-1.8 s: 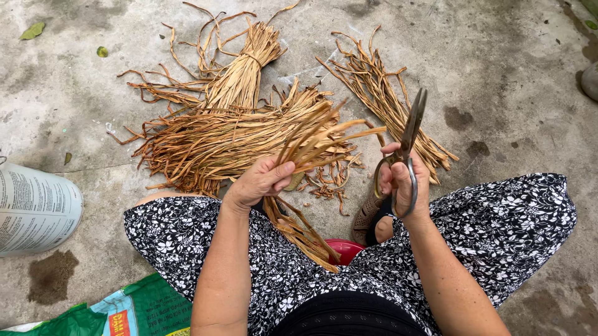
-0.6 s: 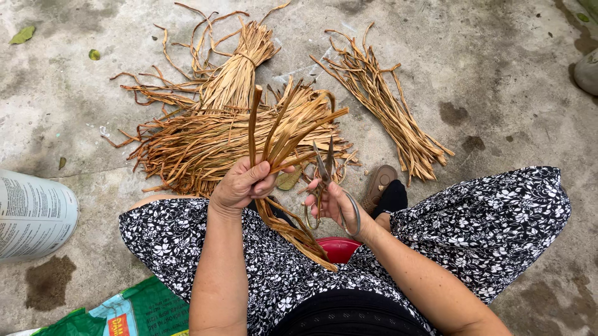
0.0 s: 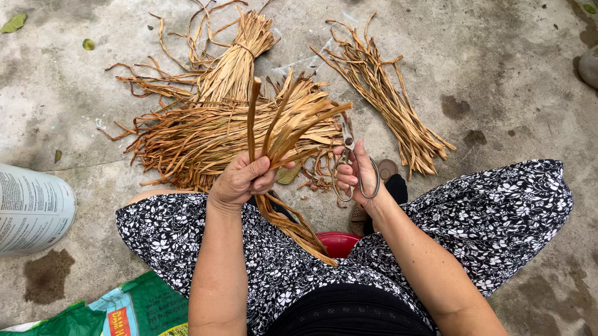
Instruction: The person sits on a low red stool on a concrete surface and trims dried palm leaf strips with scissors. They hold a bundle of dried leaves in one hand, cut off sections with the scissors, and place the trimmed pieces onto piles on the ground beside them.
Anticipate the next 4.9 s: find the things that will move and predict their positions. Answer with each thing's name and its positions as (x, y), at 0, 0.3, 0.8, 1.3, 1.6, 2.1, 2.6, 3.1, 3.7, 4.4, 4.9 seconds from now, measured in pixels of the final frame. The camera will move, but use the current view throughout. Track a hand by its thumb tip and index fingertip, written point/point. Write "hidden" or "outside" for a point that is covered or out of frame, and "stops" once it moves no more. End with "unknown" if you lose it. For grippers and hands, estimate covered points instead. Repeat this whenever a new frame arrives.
metal scissors: (349, 147) (331, 156) (296, 185) (385, 138) (421, 124) (434, 146) (381, 155) (375, 139) (374, 136) (343, 180) (376, 150)
bunch of dried leaf strips: (262, 173) (252, 157) (261, 133) (309, 73) (380, 89) (377, 98) hidden hidden hidden hidden hidden
bunch of dried leaf strips: hidden hidden hidden hidden hidden hidden hidden hidden (358, 139) (297, 164) (314, 181)
left hand: (266, 157)/(289, 163) (249, 135)/(271, 130) (247, 104)/(271, 107) (307, 10)/(326, 14) (348, 75)/(342, 71) (265, 147)/(260, 143) (273, 154)/(271, 152) (296, 132)/(285, 129) (343, 191)/(338, 175) (298, 145)/(301, 140) (332, 169)/(330, 162)
right hand: (364, 141)/(337, 152) (322, 173)/(321, 164) (278, 200)/(282, 176) (367, 147)/(374, 128) (404, 138)/(423, 127) (419, 155)/(440, 149) (367, 164)/(383, 154) (361, 142)/(364, 142) (346, 160)/(350, 143) (327, 193)/(330, 159) (350, 168)/(361, 141)

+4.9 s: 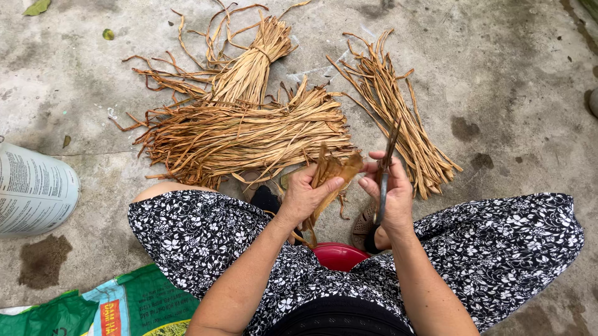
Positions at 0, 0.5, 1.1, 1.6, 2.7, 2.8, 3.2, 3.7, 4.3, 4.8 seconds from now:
metal scissors: (385, 166) (373, 170) (354, 181) (374, 168) (390, 165) (389, 165) (359, 181) (353, 186) (368, 173) (375, 167)
bunch of dried leaf strips: (320, 191) (320, 190) (298, 182) (318, 194) (329, 200) (327, 197) (300, 185) (297, 185) (313, 189) (326, 193)
left hand: (340, 181)/(338, 173) (332, 176)/(330, 170) (321, 170)/(319, 161) (338, 181)/(337, 175) (343, 190)/(353, 185) (344, 194)/(348, 186) (323, 171)/(321, 165) (319, 174)/(318, 169) (335, 175)/(328, 165) (352, 196)/(338, 173)
right hand: (358, 182)/(371, 156) (352, 190)/(360, 161) (345, 207)/(345, 186) (351, 188)/(359, 168) (363, 185)/(373, 162) (362, 183)/(373, 161) (347, 200)/(353, 173) (344, 202)/(344, 188) (347, 189)/(354, 170) (351, 181)/(362, 162)

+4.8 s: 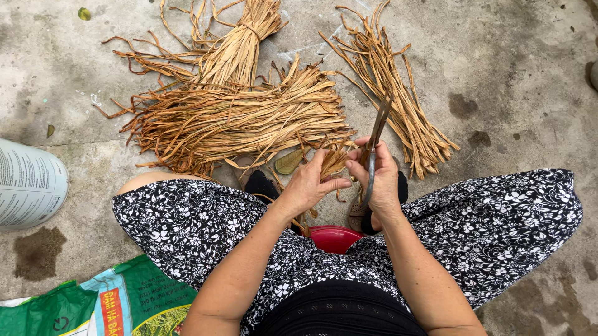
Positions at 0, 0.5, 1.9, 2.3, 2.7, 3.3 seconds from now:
metal scissors: (371, 147) (378, 147) (351, 159) (352, 161) (363, 155) (345, 156)
bunch of dried leaf strips: (321, 175) (309, 167) (298, 162) (299, 164) (301, 161) (323, 163)
left hand: (348, 178)/(333, 155) (333, 158)/(327, 148) (323, 152)/(310, 133) (323, 156)/(320, 140) (321, 152)/(317, 140) (339, 158)/(339, 142)
right hand: (347, 163)/(357, 143) (353, 161)/(360, 143) (341, 181)/(342, 160) (341, 183)/(344, 162) (345, 172)/(349, 156) (323, 184)/(332, 160)

